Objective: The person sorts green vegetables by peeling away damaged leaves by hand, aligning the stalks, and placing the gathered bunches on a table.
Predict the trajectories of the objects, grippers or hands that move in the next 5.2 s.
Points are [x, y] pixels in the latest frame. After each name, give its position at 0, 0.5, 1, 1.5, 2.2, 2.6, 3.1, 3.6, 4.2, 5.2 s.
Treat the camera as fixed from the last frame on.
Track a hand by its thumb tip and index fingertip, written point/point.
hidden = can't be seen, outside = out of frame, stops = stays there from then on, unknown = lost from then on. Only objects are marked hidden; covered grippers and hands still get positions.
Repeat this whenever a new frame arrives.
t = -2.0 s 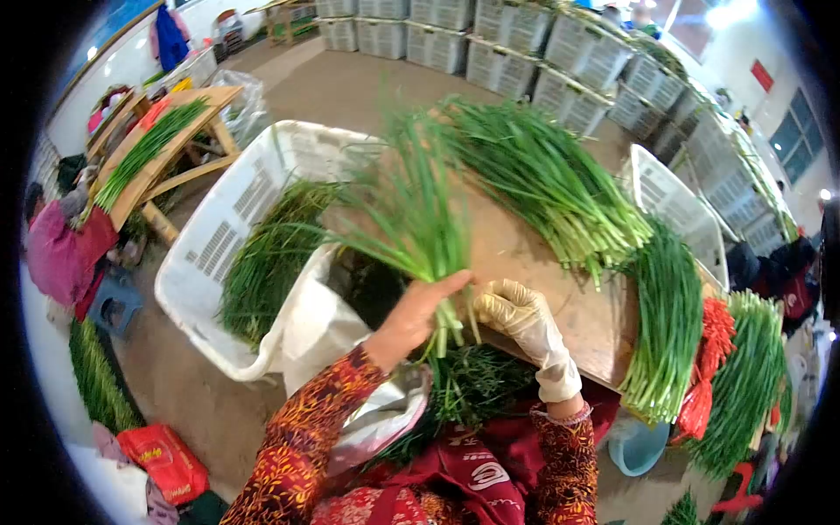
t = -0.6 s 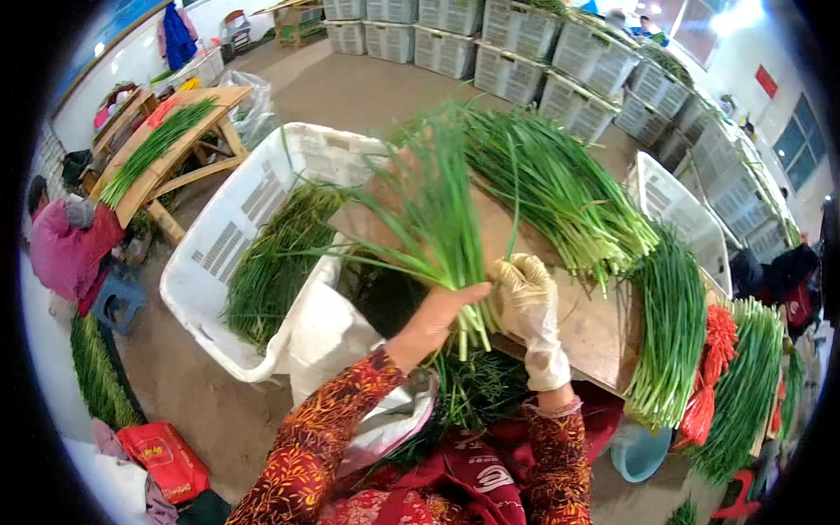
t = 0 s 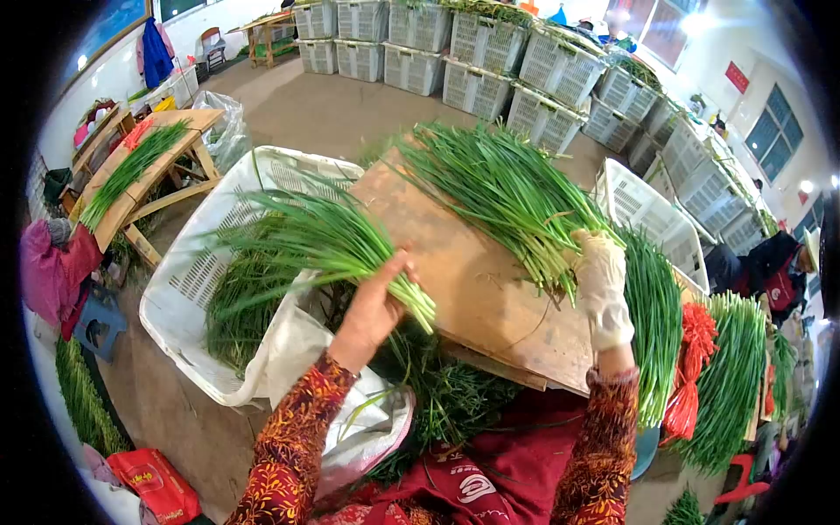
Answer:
bunch of green chives: [328, 243] [396, 251] [362, 244] [370, 242] [389, 245] [405, 249] [342, 241] [351, 234] [376, 249] [357, 249]
left hand: [400, 258]/[405, 252] [459, 291]/[463, 287] [420, 274]/[421, 269] [416, 279]/[421, 271] [450, 290]/[449, 284] [461, 296]/[461, 294] [393, 254]/[392, 254] [421, 273]/[422, 266] [428, 285]/[426, 283] [427, 272]/[429, 260]
right hand: [573, 251]/[581, 238] [481, 317]/[477, 317] [495, 409]/[495, 417] [522, 284]/[502, 290] [530, 299]/[532, 303] [479, 312]/[480, 309] [482, 418]/[480, 418] [462, 301]/[452, 309] [499, 354]/[504, 351] [562, 261]/[573, 262]

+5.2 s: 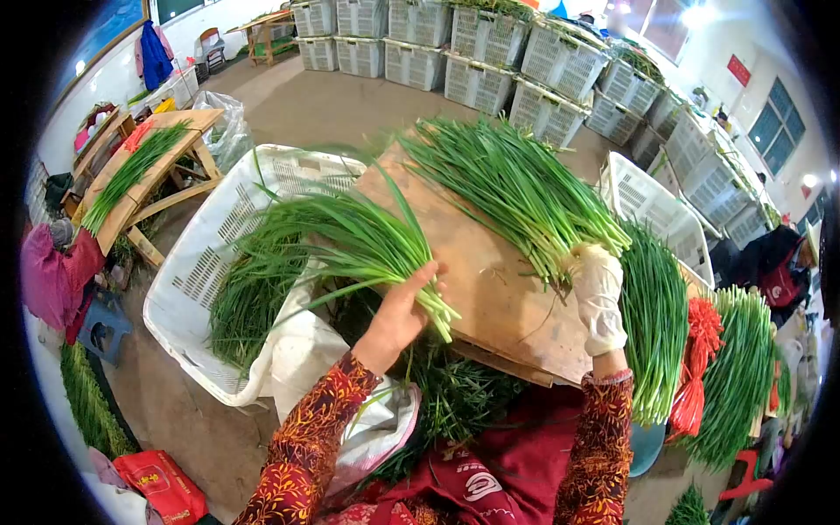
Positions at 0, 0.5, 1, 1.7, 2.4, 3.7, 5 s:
bunch of green chives: [361, 247] [402, 245] [403, 248] [388, 245] [409, 249] [391, 269] [407, 285]
left hand: [432, 269]/[434, 257] [457, 289]/[459, 283] [457, 304]/[464, 295] [445, 286]/[451, 282] [467, 307]/[467, 291] [443, 321]/[450, 317] [486, 344]/[491, 310]
right hand: [568, 256]/[579, 257] [483, 317]/[490, 313] [473, 296]/[481, 284] [552, 262]/[559, 257] [475, 295]/[481, 291] [481, 341]/[492, 336] [518, 339]/[512, 309]

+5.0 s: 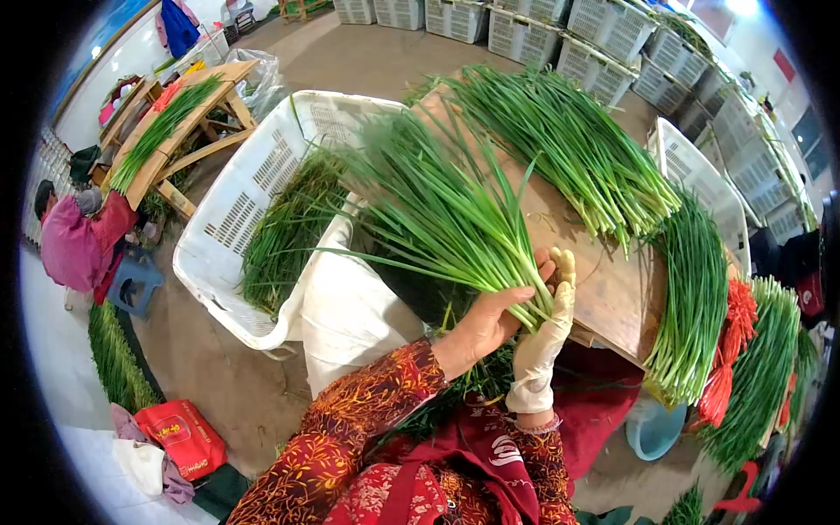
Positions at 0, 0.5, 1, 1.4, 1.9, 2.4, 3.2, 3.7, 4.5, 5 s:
bunch of green chives: [453, 220] [468, 217] [774, 224] [717, 316] [716, 305] [708, 313] hidden hidden hidden hidden
pile of trimmed, aligned chives: [689, 295] [689, 295] [689, 295] [689, 295] [689, 295] [689, 295] [698, 312] [694, 302] [692, 292] [692, 292]
left hand: [534, 289]/[540, 253] [540, 284]/[551, 280] [785, 294]/[781, 302] [710, 380]/[707, 386] [707, 384]/[708, 388] [667, 445]/[664, 454] [713, 318]/[678, 295] [710, 328]/[692, 295] [594, 363]/[596, 351] [531, 262]/[542, 253]
right hand: [567, 287]/[561, 256] [571, 300]/[576, 276] [660, 416]/[652, 402] [703, 440]/[693, 431] [701, 325]/[719, 289] [698, 318]/[715, 289] [721, 362]/[714, 352] [713, 333]/[704, 319] [653, 324]/[654, 307] [582, 216]/[585, 212]

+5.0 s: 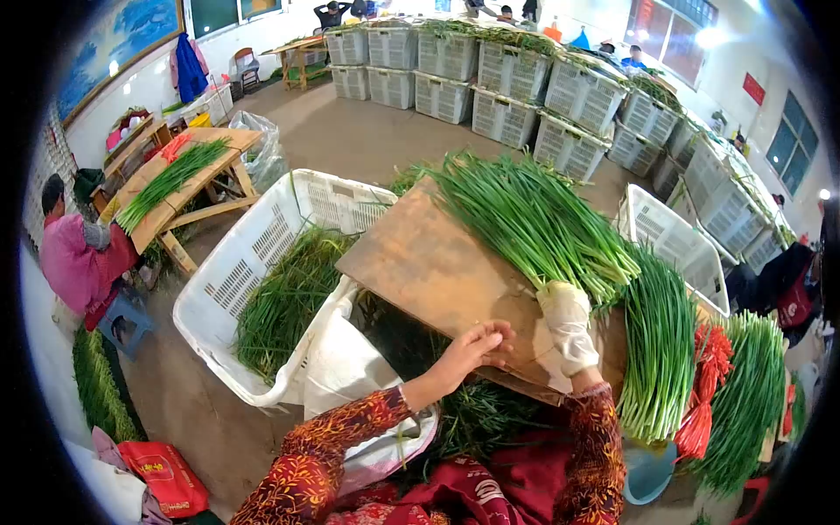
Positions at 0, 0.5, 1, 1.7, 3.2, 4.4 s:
small bunch of green chives: hidden [485, 278] [467, 261] [473, 279] [442, 286] [425, 276]
left hand: [497, 337]/[507, 328] [502, 298]/[505, 294] [501, 302]/[498, 302] [493, 314]/[502, 307] [467, 304]/[469, 312] [463, 294]/[472, 296]
right hand: [544, 294]/[548, 290] [544, 310]/[530, 317] [522, 338]/[529, 332] [510, 348]/[498, 352] [567, 329]/[576, 327] [569, 294]/[576, 290]

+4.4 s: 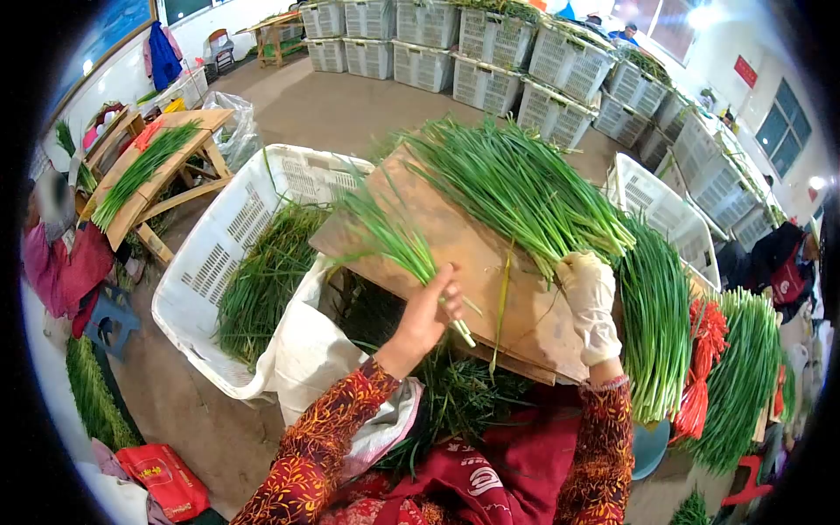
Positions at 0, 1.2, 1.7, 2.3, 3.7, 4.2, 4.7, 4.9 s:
small bunch of green chives: [404, 249] [388, 225] [434, 251] [385, 211] [447, 250] [412, 259] [419, 265] [427, 265]
left hand: [447, 268]/[457, 270] [438, 254]/[430, 262] [462, 285]/[463, 289] [422, 233]/[429, 240] [474, 292]/[479, 290] [427, 301]/[429, 296] [428, 304]/[441, 308] [437, 306]/[447, 308]
right hand: [562, 266]/[569, 262] [508, 363]/[513, 350] [482, 309]/[486, 307] [539, 314]/[539, 297] [493, 316]/[499, 315] [482, 408]/[481, 393] [459, 295]/[453, 292] [458, 287]/[457, 286]

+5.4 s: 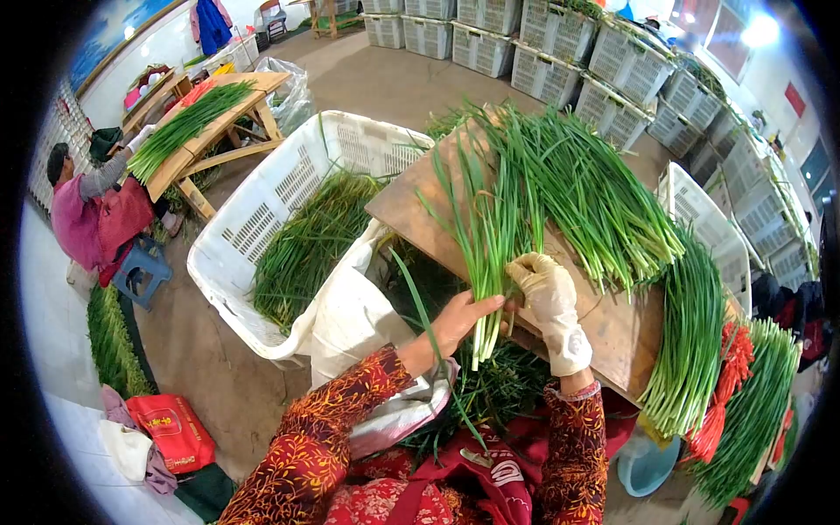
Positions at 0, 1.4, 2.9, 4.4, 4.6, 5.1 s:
small bunch of green chives: [488, 243] [479, 255] [459, 250] [455, 246] [439, 242] [455, 253]
left hand: [502, 297]/[508, 296] [496, 298]/[509, 304] [489, 313]/[490, 326] [479, 319]/[481, 310] [463, 305]/[467, 299] [481, 299]/[490, 313]
right hand: [512, 268]/[513, 268] [525, 286]/[524, 280] [471, 247]/[473, 238] [513, 264]/[511, 268] [641, 347]/[637, 342] [528, 284]/[524, 288]

